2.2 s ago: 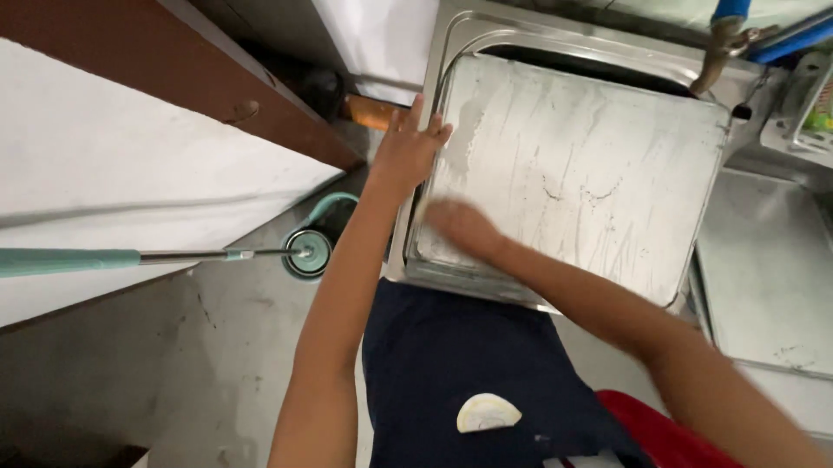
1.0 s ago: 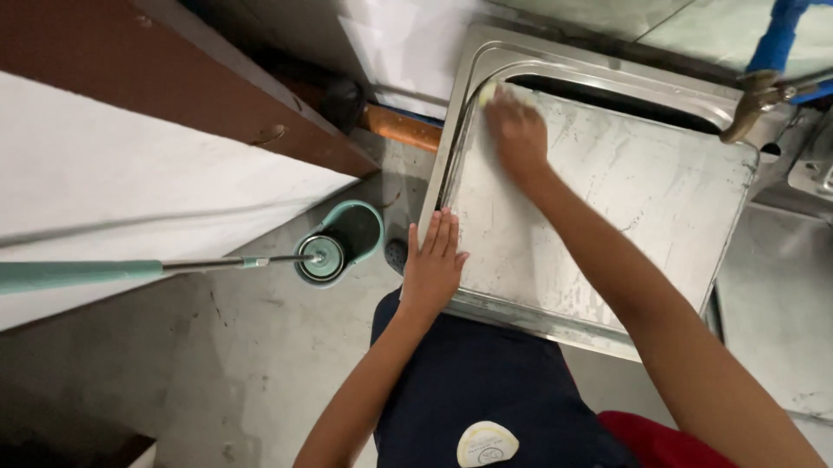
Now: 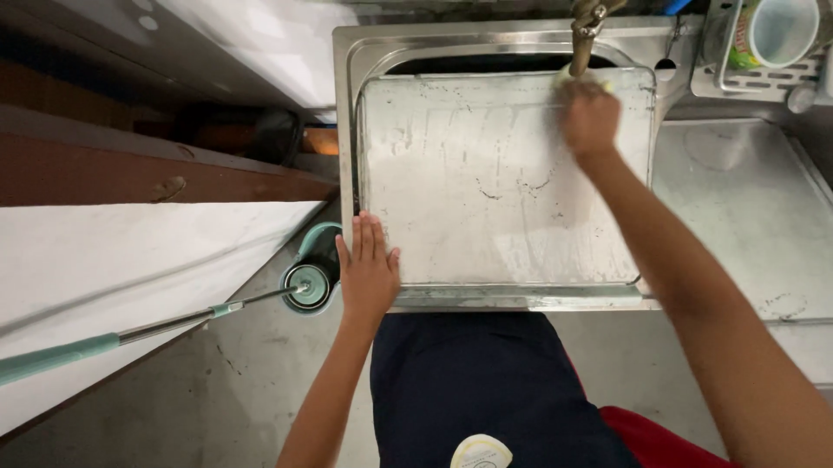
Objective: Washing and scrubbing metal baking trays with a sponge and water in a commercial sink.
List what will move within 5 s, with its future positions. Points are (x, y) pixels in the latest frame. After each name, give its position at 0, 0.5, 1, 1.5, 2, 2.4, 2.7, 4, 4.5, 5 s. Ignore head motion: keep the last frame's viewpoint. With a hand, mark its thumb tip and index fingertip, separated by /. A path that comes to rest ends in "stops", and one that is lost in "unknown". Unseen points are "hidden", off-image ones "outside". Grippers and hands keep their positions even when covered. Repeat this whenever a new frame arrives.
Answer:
large metal baking tray: (505, 179) (505, 179) (505, 179) (505, 179) (505, 179) (505, 179) (505, 179) (505, 179) (521, 170) (512, 175)
yellow and green sponge: (573, 81) (398, 81) (485, 86) (572, 90) (658, 95) (652, 243) (641, 266) (451, 278) (417, 276) (384, 274)
left hand: (397, 251)/(372, 218) (397, 249)/(373, 218) (394, 248)/(371, 215) (399, 244)/(377, 212) (407, 244)/(383, 212) (406, 239)/(382, 207) (406, 237)/(380, 207) (403, 212)/(406, 142) (408, 225)/(403, 145) (353, 266)/(350, 256)
right hand: (568, 87)/(560, 81) (377, 92)/(375, 89) (609, 76)/(608, 66) (653, 140)/(646, 129) (661, 91)/(651, 93) (666, 242)/(651, 249) (652, 268)/(641, 276) (470, 285)/(458, 282) (387, 291)/(380, 285) (391, 279)/(385, 271)

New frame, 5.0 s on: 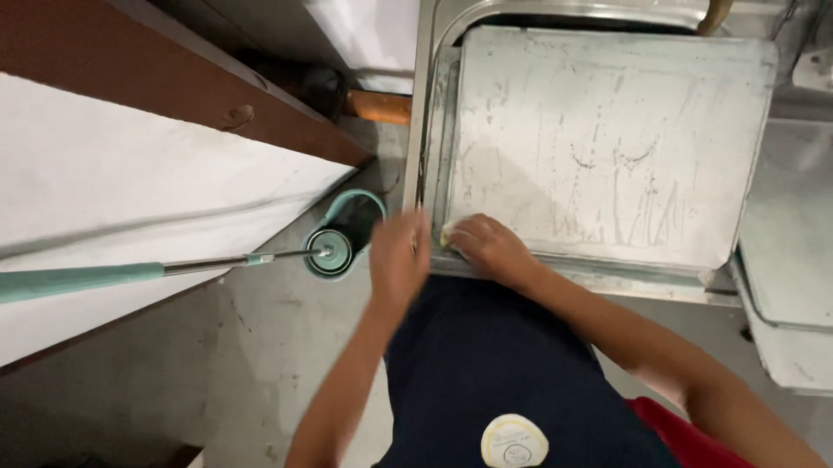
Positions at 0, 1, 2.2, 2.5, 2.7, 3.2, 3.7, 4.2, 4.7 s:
large metal baking tray: (607, 146) (594, 158) stops
yellow and green sponge: (448, 237) (457, 143) (496, 73) (604, 108) (737, 93) (722, 79) (708, 65) hidden hidden
left hand: (430, 221)/(428, 211) (470, 259)/(460, 243) (473, 252)/(459, 242) (483, 229)/(473, 166) (484, 232)/(472, 163) (479, 237)/(463, 163) (465, 252)/(449, 176) (460, 254)/(453, 174) (470, 254)/(458, 177)
right hand: (455, 242)/(450, 234) (458, 155)/(454, 150) (490, 104)/(492, 76) (562, 145)/(598, 109) (667, 103)/(726, 89) (561, 92)/(596, 52) (639, 74)/(693, 56) (521, 111)/(545, 81) (474, 112)/(510, 78)

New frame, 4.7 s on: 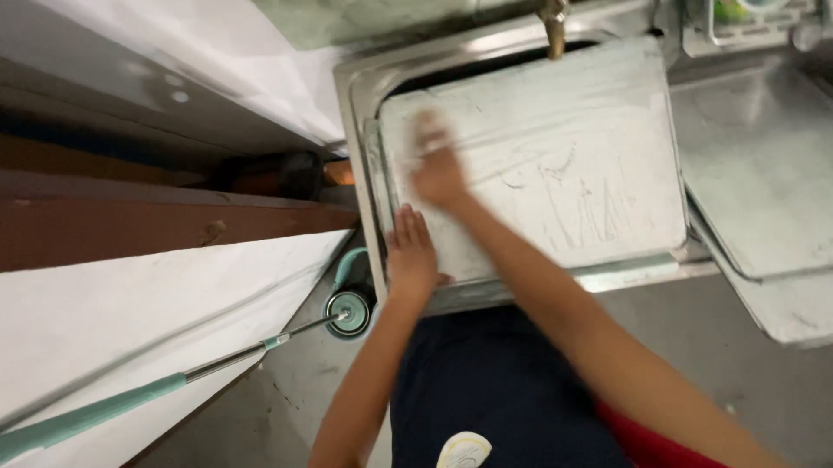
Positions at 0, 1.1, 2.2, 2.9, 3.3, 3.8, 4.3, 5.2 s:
yellow and green sponge: hidden (509, 161) (466, 163) (656, 206) (422, 237) (674, 216) (408, 266) (411, 236)
left hand: (446, 284)/(414, 216) (452, 281)/(411, 215) (419, 262)/(397, 207) (417, 262)/(402, 184) (415, 247)/(408, 186) (419, 246)/(407, 184) (418, 233)/(409, 184) (407, 222)/(402, 183)
right hand: (408, 157)/(429, 120) (492, 207)/(507, 164) (463, 205)/(467, 177) (664, 221)/(660, 197) (439, 259)/(424, 247) (673, 237)/(674, 228) (433, 280)/(416, 270) (421, 245)/(413, 229)

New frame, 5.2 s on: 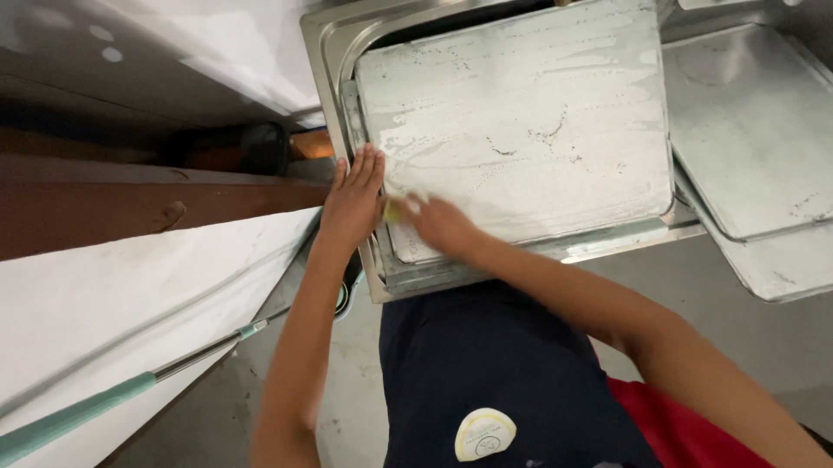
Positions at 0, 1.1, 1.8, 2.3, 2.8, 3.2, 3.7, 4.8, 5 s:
large metal baking tray: (515, 130) (515, 130) (510, 146) (324, 240) (433, 385) (583, 235) (526, 170) (511, 149) (524, 142)
yellow and green sponge: (394, 209) (453, 177) (646, 106) (501, 148) (642, 148) (705, 140) (665, 141) (692, 54) (682, 86)
left hand: (390, 194)/(383, 153) (395, 203)/(371, 154) (340, 156)/(332, 150) (37, 329)/(67, 319) outside (362, 289)/(344, 254) (343, 162)/(329, 145) (343, 152)/(337, 141) (346, 145)/(340, 134)
right hand: (406, 219)/(396, 203) (476, 182)/(465, 179) (637, 118)/(654, 94) (510, 160)/(503, 127) (662, 197)/(617, 150) (703, 156)/(700, 124) (662, 154)/(672, 122) (693, 67)/(698, 41) (677, 94)/(674, 89)

